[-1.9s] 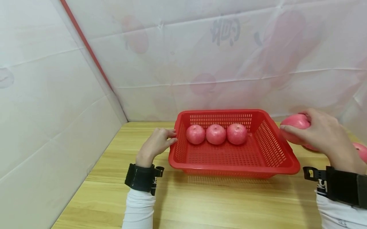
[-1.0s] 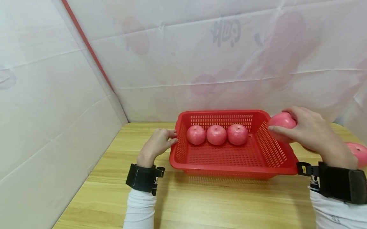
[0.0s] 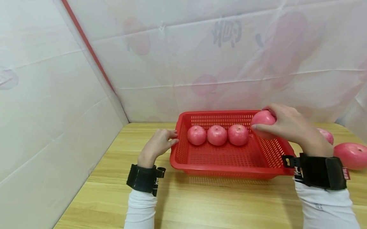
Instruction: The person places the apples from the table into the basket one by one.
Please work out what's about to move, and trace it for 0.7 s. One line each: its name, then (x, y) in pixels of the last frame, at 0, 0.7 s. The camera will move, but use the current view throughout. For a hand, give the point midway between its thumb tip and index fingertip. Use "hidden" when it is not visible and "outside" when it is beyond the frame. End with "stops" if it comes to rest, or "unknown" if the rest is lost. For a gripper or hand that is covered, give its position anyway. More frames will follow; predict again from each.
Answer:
smooth pink apple: (264, 125) (254, 126)
right hand: (261, 121) (252, 124)

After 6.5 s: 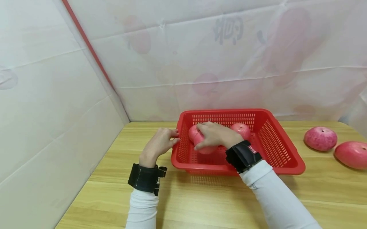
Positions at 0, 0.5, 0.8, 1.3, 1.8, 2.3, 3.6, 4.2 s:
smooth pink apple: (205, 142) (203, 147) (203, 148) (202, 152) (202, 155) (200, 156) stops
right hand: (198, 138) (197, 147) (197, 150) (197, 154) (197, 156) (194, 157) (200, 149) (209, 146)

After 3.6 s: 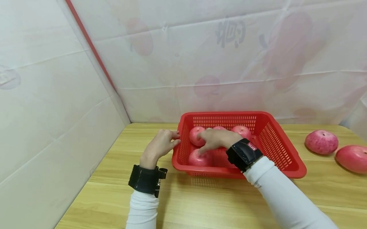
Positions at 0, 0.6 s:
right hand: (201, 151) (210, 148)

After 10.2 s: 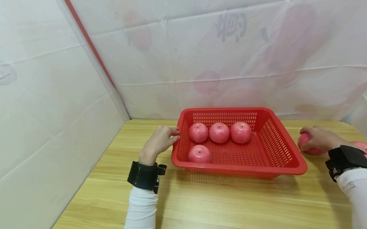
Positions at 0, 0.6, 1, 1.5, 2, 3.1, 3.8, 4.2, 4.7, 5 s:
mottled magenta apple: (313, 142) (312, 142) (313, 140) (312, 135) (312, 132) (299, 120) (293, 118) (290, 116) (285, 116) (281, 116)
right hand: (306, 142) (306, 143) (306, 139) (306, 133) (307, 130) (295, 118) (288, 116) (285, 115) (279, 115) (276, 116)

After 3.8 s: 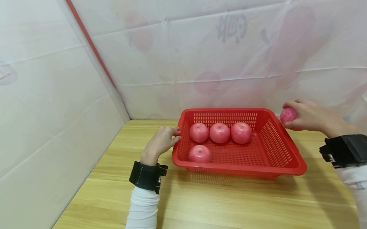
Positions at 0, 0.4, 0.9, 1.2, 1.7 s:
mottled magenta apple: (293, 118) (290, 116) (285, 117) (281, 117) (274, 116)
right hand: (288, 117) (285, 116) (279, 116) (277, 117) (269, 116)

